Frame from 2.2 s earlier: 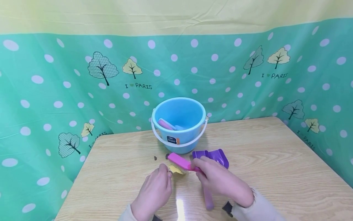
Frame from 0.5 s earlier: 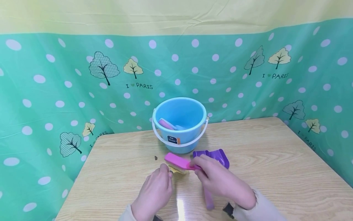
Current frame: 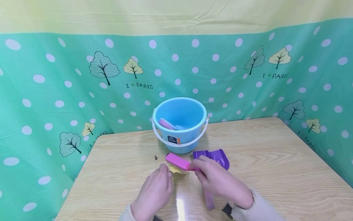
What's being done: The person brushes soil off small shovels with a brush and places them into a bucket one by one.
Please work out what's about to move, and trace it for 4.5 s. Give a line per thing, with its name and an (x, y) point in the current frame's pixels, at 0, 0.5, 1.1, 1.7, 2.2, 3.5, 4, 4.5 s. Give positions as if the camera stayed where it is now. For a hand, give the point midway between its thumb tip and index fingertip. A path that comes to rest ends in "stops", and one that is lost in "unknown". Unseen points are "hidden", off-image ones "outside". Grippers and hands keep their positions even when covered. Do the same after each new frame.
pink brush: (185, 165) (188, 163) (191, 162) (198, 159) (203, 157) (215, 150) stops
yellow shovel with wooden handle: (171, 169) (171, 169) (170, 169) (171, 169) (172, 169) (177, 170) (179, 169) (181, 166)
left hand: (167, 176) (168, 175) (168, 175) (169, 175) (169, 176) (172, 174) stops
right hand: (190, 173) (192, 172) (194, 170) (201, 164) (207, 162) (219, 154) stops

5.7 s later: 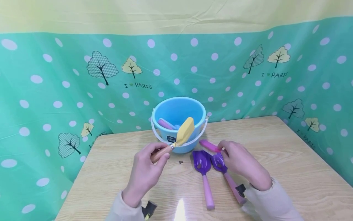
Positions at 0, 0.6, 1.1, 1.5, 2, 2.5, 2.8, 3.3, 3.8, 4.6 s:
yellow shovel with wooden handle: (174, 145) (171, 126) (174, 124) (176, 126) stops
left hand: (166, 152) (165, 130) (167, 125) (171, 125) (174, 128) (175, 128) (174, 127) (168, 115) (163, 115) (165, 134)

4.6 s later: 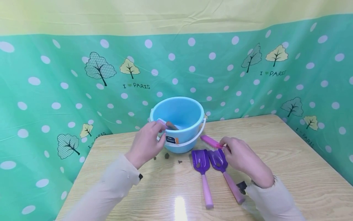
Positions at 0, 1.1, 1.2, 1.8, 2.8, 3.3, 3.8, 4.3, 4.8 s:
purple shovel with pink handle: (204, 176) (204, 176) (204, 176) (204, 176) (203, 173) (203, 173) (202, 174) (199, 175) (196, 174)
left hand: (163, 133) (191, 170) (194, 173) (201, 184) (210, 192) (211, 192) (208, 191) (203, 192) (199, 192)

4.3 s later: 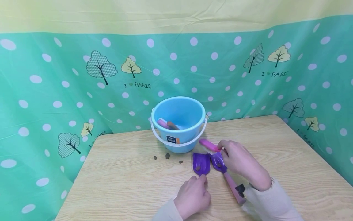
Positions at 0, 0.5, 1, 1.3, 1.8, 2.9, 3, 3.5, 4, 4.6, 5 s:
pink brush: (213, 147) (213, 148) (214, 148) (213, 148) (213, 149) (203, 156) (201, 156) (196, 160) (195, 164) (198, 161) (201, 159)
purple shovel with pink handle: (200, 175) (197, 174) (197, 173) (196, 172) (192, 176) (181, 172) stops
left hand: (204, 192) (200, 192) (196, 190) (193, 187) (188, 182) (177, 178) stops
right hand: (218, 152) (218, 153) (218, 152) (218, 153) (217, 153) (207, 160) (206, 161) (202, 164) (199, 169) (202, 166) (205, 163)

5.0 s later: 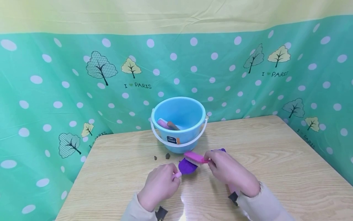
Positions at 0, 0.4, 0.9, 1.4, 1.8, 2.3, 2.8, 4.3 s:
pink brush: (201, 159) (202, 158) (203, 156) (193, 165) (194, 167) (199, 163) (202, 161) (195, 165)
right hand: (205, 163) (206, 162) (207, 160) (199, 169) (200, 173) (206, 169) (207, 167) (201, 172)

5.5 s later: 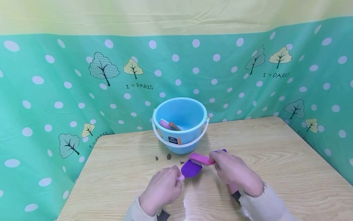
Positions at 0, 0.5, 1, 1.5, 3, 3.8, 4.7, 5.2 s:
pink brush: (206, 160) (211, 155) (214, 151) (213, 151) (204, 156) (197, 163) (204, 158) (206, 157)
purple shovel with pink handle: (183, 177) (184, 177) (184, 174) (186, 171) (186, 171) (184, 169) stops
left hand: (178, 182) (178, 182) (177, 180) (178, 176) (179, 177) (178, 174) (175, 171) (176, 172)
right hand: (212, 167) (217, 162) (220, 157) (220, 157) (210, 162) (202, 172) (208, 167) (210, 163)

